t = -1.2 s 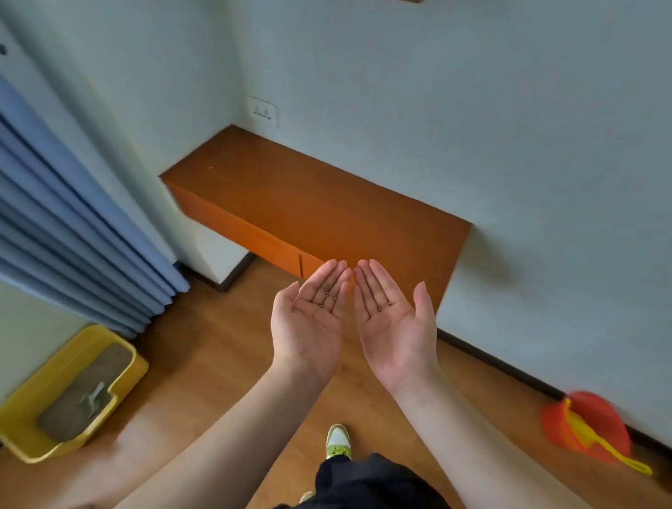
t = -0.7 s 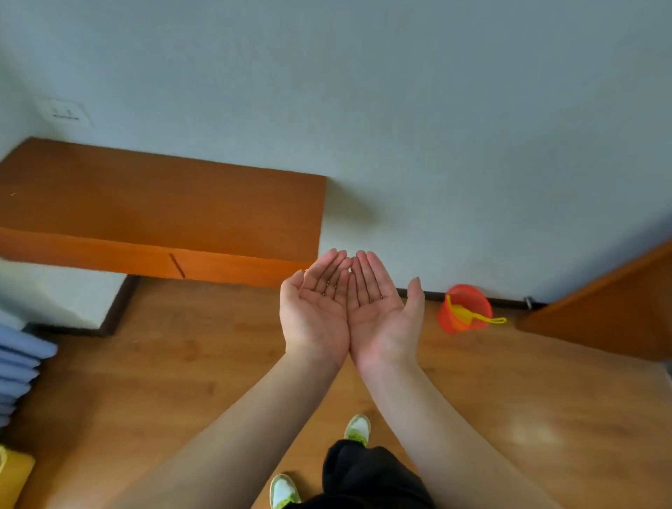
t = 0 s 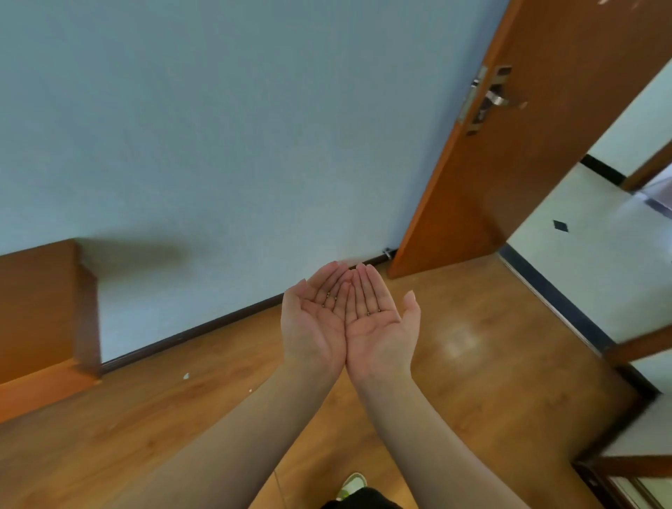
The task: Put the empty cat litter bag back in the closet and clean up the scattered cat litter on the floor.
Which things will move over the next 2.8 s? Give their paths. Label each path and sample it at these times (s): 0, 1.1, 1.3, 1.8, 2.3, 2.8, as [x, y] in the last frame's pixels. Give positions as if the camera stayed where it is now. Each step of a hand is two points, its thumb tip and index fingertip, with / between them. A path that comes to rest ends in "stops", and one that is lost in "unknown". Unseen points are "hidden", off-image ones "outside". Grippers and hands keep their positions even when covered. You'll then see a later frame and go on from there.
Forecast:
small cat litter granules: [331, 297] [340, 209] [344, 223] [339, 271] [332, 284] hidden
left hand: [314, 281]/[338, 266] [332, 201]/[343, 197] [339, 216]/[344, 216] [333, 268]/[339, 263] [325, 281]/[333, 277] [324, 279]/[329, 276]
right hand: [403, 289]/[360, 273] [372, 205]/[351, 201] [368, 225]/[351, 221] [357, 267]/[345, 264] [349, 277]/[336, 276] [344, 272]/[335, 275]

